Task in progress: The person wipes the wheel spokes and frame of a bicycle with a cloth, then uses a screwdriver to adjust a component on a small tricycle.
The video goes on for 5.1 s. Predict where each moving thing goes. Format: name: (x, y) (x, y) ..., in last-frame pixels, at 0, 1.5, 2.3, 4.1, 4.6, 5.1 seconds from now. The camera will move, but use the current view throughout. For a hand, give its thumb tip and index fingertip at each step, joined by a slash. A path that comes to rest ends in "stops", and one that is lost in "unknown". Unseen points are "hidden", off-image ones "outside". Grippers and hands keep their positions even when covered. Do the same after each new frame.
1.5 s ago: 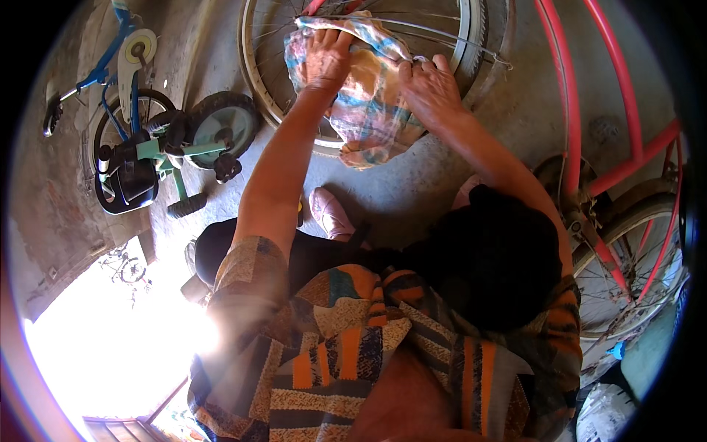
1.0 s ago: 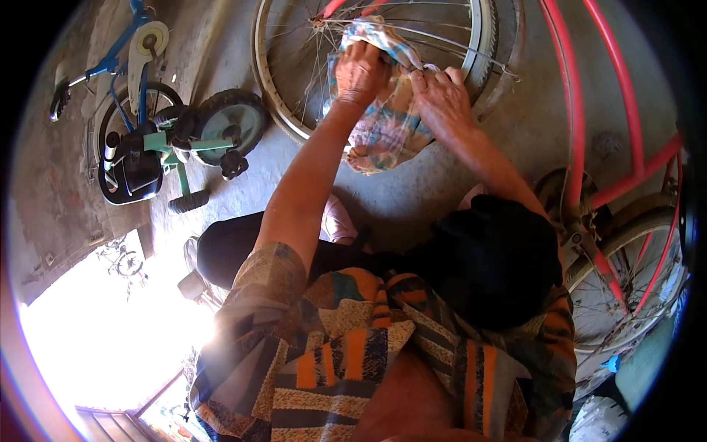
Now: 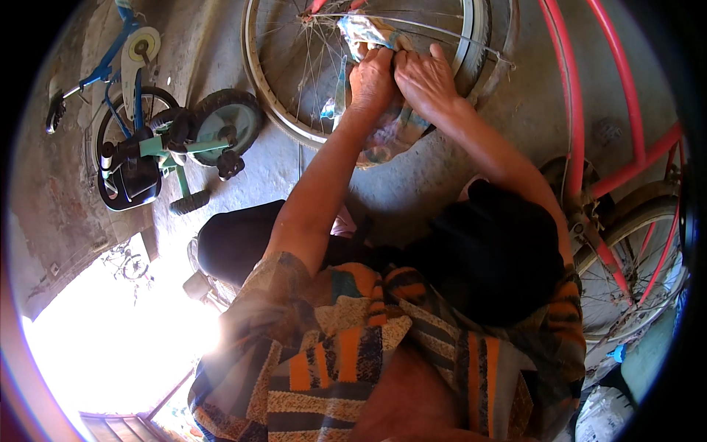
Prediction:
plaid cloth: (381, 94) (355, 77) (357, 85) (368, 93) (362, 89) (331, 90)
left hand: (399, 70)/(392, 60) (321, 56)/(298, 46) (347, 82)/(346, 86) (338, 72)/(344, 74) (335, 70)/(341, 70) (273, 72)/(277, 66)
right hand: (408, 69)/(408, 68) (376, 58)/(370, 48) (381, 65)/(369, 52) (379, 81)/(373, 70) (378, 71)/(380, 65) (372, 77)/(365, 66)

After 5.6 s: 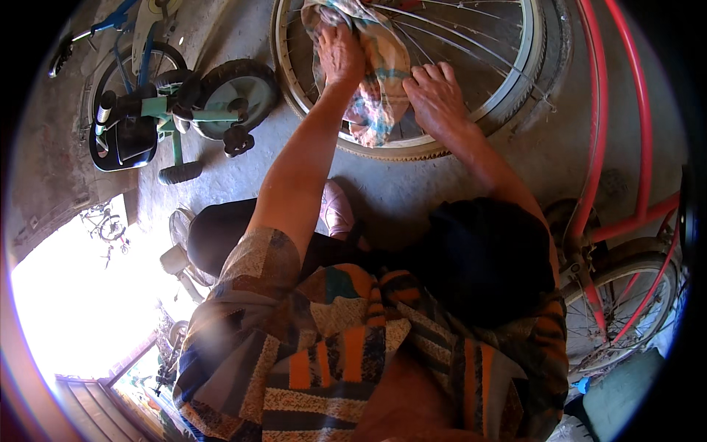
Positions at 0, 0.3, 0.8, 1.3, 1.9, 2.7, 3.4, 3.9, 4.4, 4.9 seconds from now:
plaid cloth: (362, 66) (362, 67) (357, 76) (357, 76) (364, 73) (354, 81) (353, 94) stops
left hand: (358, 35)/(344, 29) (350, 78)/(343, 64) (348, 73)/(340, 74) (338, 102)/(330, 100) (360, 101)/(356, 96) (362, 103)/(358, 97) (360, 117)/(362, 109) (361, 118)/(366, 115) (358, 123)/(369, 98) (353, 119)/(360, 117)
right hand: (413, 93)/(412, 89) (419, 94)/(413, 88) (415, 95)/(415, 94) (415, 94)/(414, 92) (385, 35)/(381, 15) (370, 41)/(354, 22) (363, 75)/(364, 73) (369, 84)/(361, 78) (363, 80)/(358, 77) (360, 88)/(358, 83)

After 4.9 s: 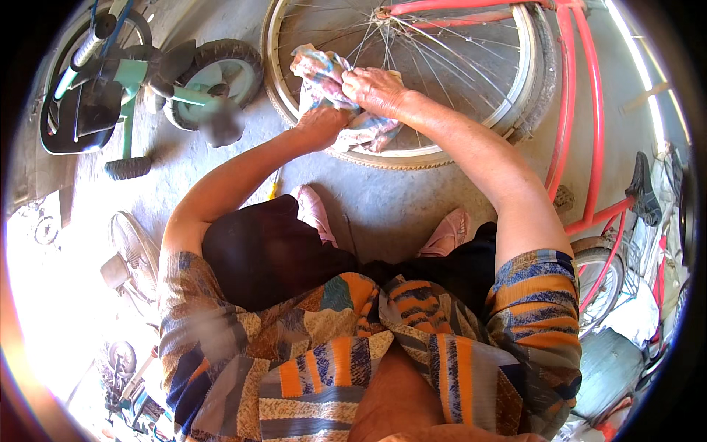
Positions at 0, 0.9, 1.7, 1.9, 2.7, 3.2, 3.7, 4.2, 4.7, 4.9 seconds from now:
plaid cloth: (342, 97) (433, 33) (421, 59) (427, 60) (429, 67) (430, 58) (436, 55) (472, 39) (449, 34) (440, 36)
left hand: (340, 126)/(345, 125) (441, 86)/(458, 58) (342, 138)/(349, 126) (337, 148)/(340, 144) (344, 146)/(344, 148) (355, 123)/(360, 110) (397, 56)/(383, 52) outside (369, 56)/(359, 63) (375, 75)/(360, 76)
right hand: (354, 96)/(353, 90) (503, 9)/(504, 4) (492, 46)/(492, 49) (487, 45)/(484, 45) (476, 37)/(475, 38) (494, 51)/(492, 51) (488, 58)/(486, 60) (521, 36)/(520, 40) (461, 3)/outside (448, 2)/outside

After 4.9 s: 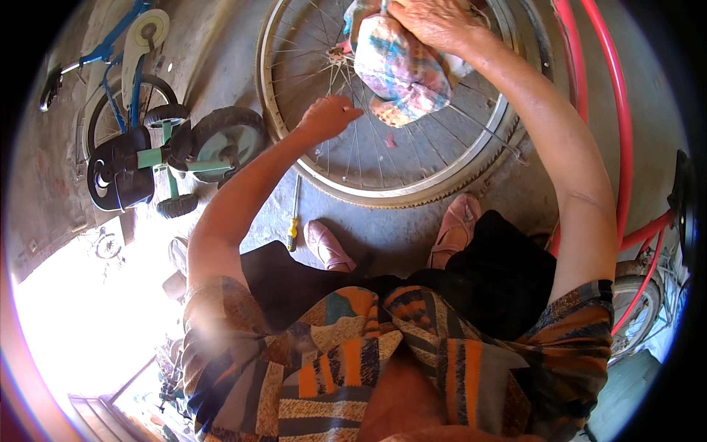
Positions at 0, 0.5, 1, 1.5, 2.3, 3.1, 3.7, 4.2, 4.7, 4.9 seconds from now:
plaid cloth: (402, 61) (432, 38) (409, 1) (401, 39) (411, 24) (400, 15) (405, 27) (386, 22) (380, 12) (378, 11)
left hand: (357, 113)/(345, 115) (315, 191)/(317, 179) (341, 206)/(345, 195) (333, 204)/(336, 195) (322, 210)/(325, 201) (326, 207)/(330, 198) (335, 197)/(339, 187) (345, 117)/(348, 94) (389, 13)/outside (381, 5)/outside
right hand: (398, 18)/(394, 3) outside outside (381, 20)/(373, 24) outside outside (373, 13)/(370, 1) outside outside outside

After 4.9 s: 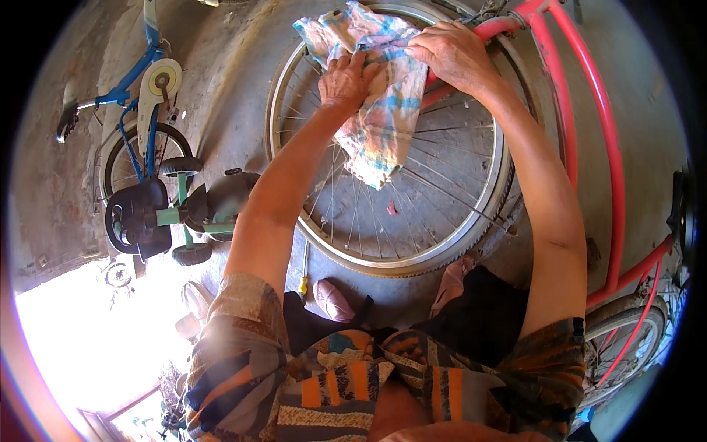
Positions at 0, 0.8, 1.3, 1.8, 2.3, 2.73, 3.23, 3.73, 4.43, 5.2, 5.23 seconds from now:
plaid cloth: (373, 83) (367, 72) (342, 81) (351, 67) (344, 82) (324, 89) (324, 93) (323, 108) (309, 113) (311, 128) (313, 129)
left hand: (377, 72)/(363, 55) (367, 55)/(359, 40) (304, 59)/(307, 55) (342, 69)/(334, 59) (329, 93)/(329, 90) (288, 103)/(282, 106) (320, 80)/(310, 82) (297, 112)/(302, 123) (316, 109)/(310, 107) (321, 142)/(313, 124) (320, 147)/(312, 129)
right hand: (414, 51)/(418, 48) (417, 64)/(426, 63) (415, 62)/(429, 63) (417, 59)/(429, 60) (414, 60)/(427, 62) (414, 58)/(426, 59) (418, 62)/(434, 67) (417, 56)/(430, 58) (417, 61)/(433, 65) stops

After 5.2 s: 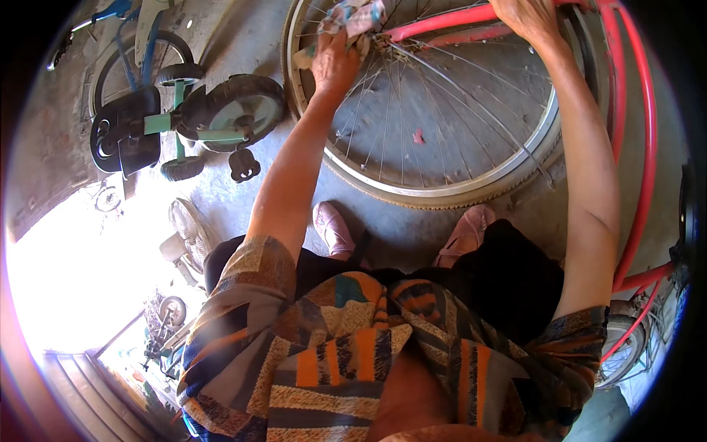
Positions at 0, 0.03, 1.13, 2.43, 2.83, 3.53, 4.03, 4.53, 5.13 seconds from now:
plaid cloth: (345, 30) (347, 32) (342, 72) (345, 85) (345, 85) (352, 75) (398, 103) (369, 114) (420, 135)
left hand: (351, 49)/(346, 28) (348, 54)/(343, 33) (345, 99)/(340, 93) (435, 394)/(458, 395) (423, 407)/(452, 402) (328, 77)/(310, 79) (448, 125)/(442, 110) (296, 67)/(292, 48) (364, 81)/(359, 73)
right hand: outside outside outside/(490, 1) (449, 16)/(460, 14) (445, 16)/(457, 13) (451, 20)/(460, 14) (449, 18)/(457, 13) stops

